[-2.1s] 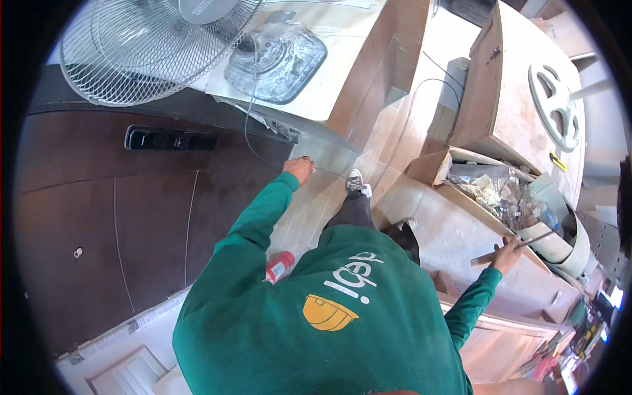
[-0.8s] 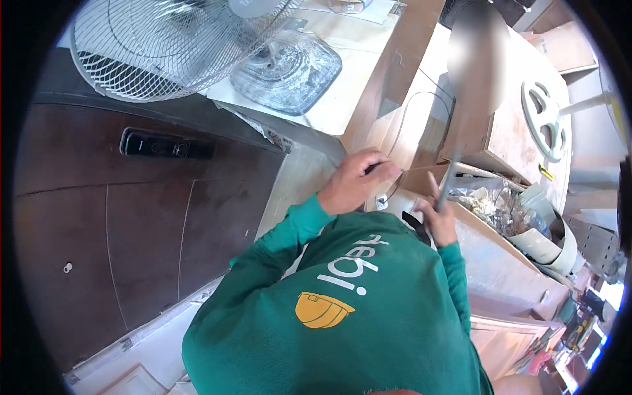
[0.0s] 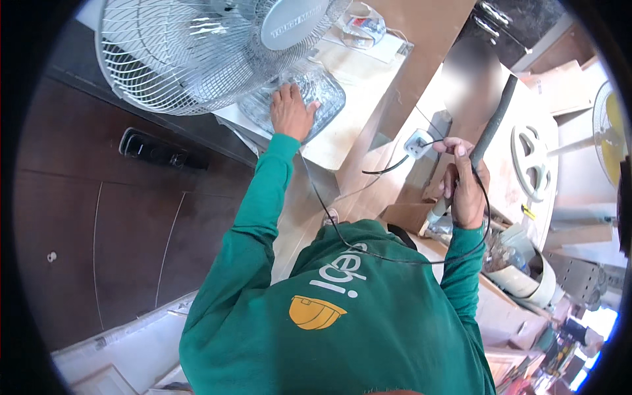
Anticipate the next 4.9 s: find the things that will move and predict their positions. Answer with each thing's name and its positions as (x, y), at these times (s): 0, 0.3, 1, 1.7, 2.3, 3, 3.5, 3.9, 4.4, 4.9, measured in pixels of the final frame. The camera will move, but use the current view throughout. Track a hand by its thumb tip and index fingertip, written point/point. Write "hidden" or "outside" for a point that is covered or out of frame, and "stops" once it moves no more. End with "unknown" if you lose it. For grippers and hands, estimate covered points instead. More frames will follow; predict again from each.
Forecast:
metal file with wooden handle: (480, 150) (503, 147) (511, 137) (436, 160) (501, 277) (465, 346) (473, 344) (483, 364) (467, 358) (437, 365)
white extension socket with black cord: (419, 143) (438, 161) (444, 147) (410, 141) (393, 138) (357, 190) (364, 218) (363, 228) (363, 228) hidden
left hand: (315, 103)/(298, 85) (313, 93)/(288, 77) (310, 116)/(290, 98) (432, 142)/(438, 150) (411, 114)/(408, 116) (365, 154)/(364, 156) (356, 191)/(357, 189) (380, 191)/(384, 182) (367, 265)/(363, 260) (415, 253)/(411, 248)
right hand: (465, 145)/(449, 143) (486, 143)/(469, 136) (496, 131)/(479, 127) (424, 181)/(422, 175) (489, 275)/(494, 264) (459, 335)/(461, 332) (466, 337)/(469, 331) (482, 356)/(484, 350) (459, 358)/(458, 353) (439, 362)/(437, 358)

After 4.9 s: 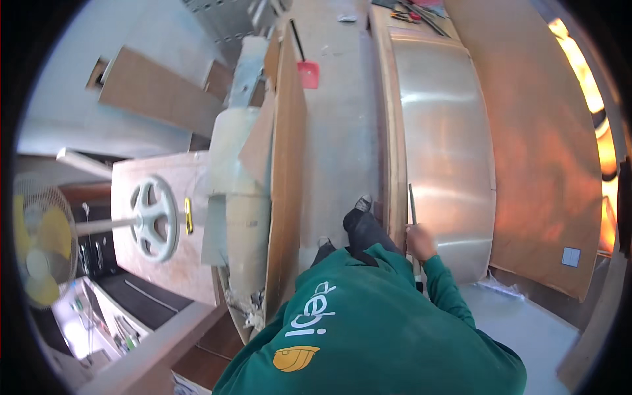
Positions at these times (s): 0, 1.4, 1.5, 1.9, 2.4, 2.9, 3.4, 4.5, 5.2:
metal file with wooden handle: (415, 225) (408, 88) (405, 76) (400, 57) (414, 28) (399, 10) (395, 3) (401, 29) (402, 9)
long grey metal rail: (427, 19) (427, 19) (427, 19) (427, 19) (427, 19) (427, 19) (427, 19) (408, 22) (406, 12)
left hand: (302, 279)/(301, 279) (320, 99)/(318, 101) (320, 98)/(317, 102) (323, 68)/(322, 71) (315, 31)/(314, 36) (358, 4)/(356, 7) (350, 3)/(345, 5) outside outside
right hand: (408, 228)/(404, 227) (406, 109)/(406, 112) (405, 95)/(405, 99) (399, 76)/(400, 81) (409, 45)/(407, 51) (394, 29)/(394, 34) (386, 20)/(385, 25) (389, 40)/(386, 44) (393, 23)/(389, 25)

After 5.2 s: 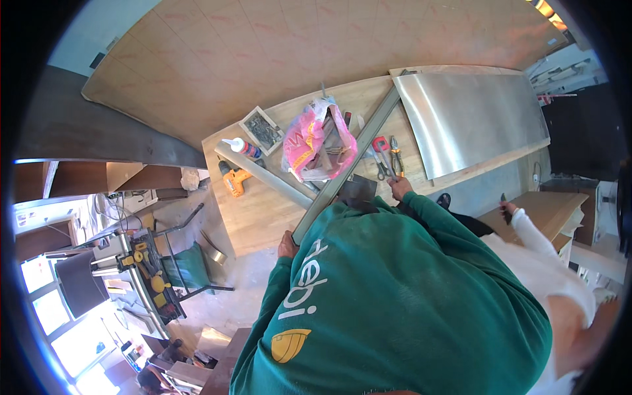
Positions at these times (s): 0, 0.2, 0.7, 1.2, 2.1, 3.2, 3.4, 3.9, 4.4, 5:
metal file with wooden handle: (390, 171) (391, 172) (392, 181) (398, 196) (431, 205) (408, 174) stops
long grey metal rail: (350, 164) (348, 169) (331, 182) (328, 182) (328, 155) stops
flexible metallic laminate sheet: (479, 118) (479, 118) (479, 118) (479, 118) (479, 118) (479, 118) (484, 125) (501, 129) (528, 134) (554, 89)
left hand: (303, 239)/(292, 236) (298, 250)/(287, 246) (269, 262)/(262, 255) (270, 262)/(258, 244) (322, 241)/(309, 231) (307, 236)/(298, 232) (325, 226)/(315, 221) (419, 178)/(417, 147) (432, 176)/(449, 144) (485, 63)/(494, 51)
right hand: (387, 178)/(388, 183) (387, 179)/(390, 184) (391, 187)/(392, 191) (395, 202)/(396, 207) (421, 213)/(423, 213) (439, 175)/(437, 178) (445, 166)/(442, 169) (463, 170)/(461, 172) (498, 156)/(496, 153) (596, 139)/(581, 123)

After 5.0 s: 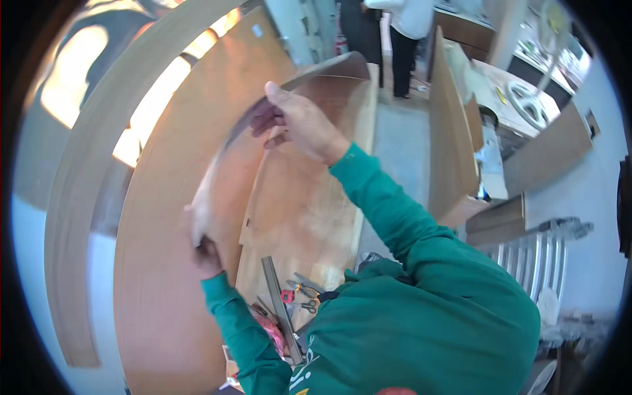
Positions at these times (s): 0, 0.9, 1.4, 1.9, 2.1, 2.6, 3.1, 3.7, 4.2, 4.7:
flexible metallic laminate sheet: (252, 114) (199, 140) (150, 194) (164, 311) (172, 347) outside (190, 385) (195, 351) (189, 350) (211, 364)
left hand: (207, 228)/(196, 215) (143, 353)/(129, 343) outside outside outside outside outside outside outside (354, 389)/outside
right hand: (269, 93)/(260, 115) (329, 88)/(322, 70) unknown

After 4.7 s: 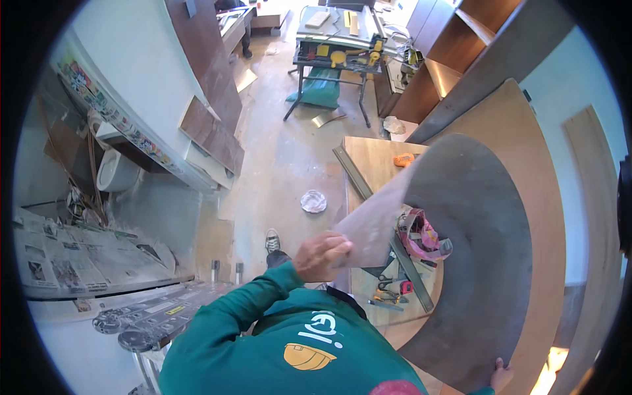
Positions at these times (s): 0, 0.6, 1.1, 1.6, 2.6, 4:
flexible metallic laminate sheet: (474, 202) (454, 152) (459, 136) (466, 142) (317, 66) (252, 103)
left hand: (341, 260)/(352, 244) (330, 179)/(323, 149) (343, 199)/(328, 160) (314, 156)/(319, 120) (313, 101)/(310, 106) (233, 91)/(249, 98)
right hand: (500, 361)/(510, 360) (522, 342)/(526, 352) (542, 280)/(550, 287) (544, 306)/(553, 310) (531, 151)/(529, 127) (257, 114)/(261, 95)

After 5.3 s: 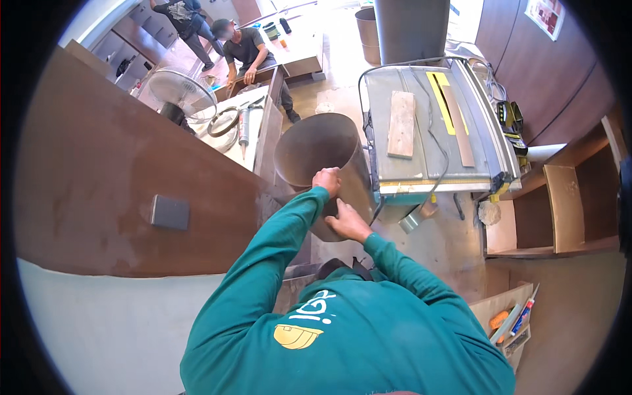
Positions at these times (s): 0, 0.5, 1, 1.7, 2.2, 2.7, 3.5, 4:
flexible metallic laminate sheet: (326, 173) (319, 113) (307, 63) (302, 9) outside outside outside outside
left hand: (338, 180)/(338, 170) (333, 112)/(332, 105) (323, 60)/(322, 55) outside outside outside outside outside
right hand: (328, 218)/(339, 202) (343, 204)/(348, 191) (374, 155)/(384, 146) (357, 101)/(365, 104) (357, 62)/(365, 63) (343, 11)/(354, 17) outside outside

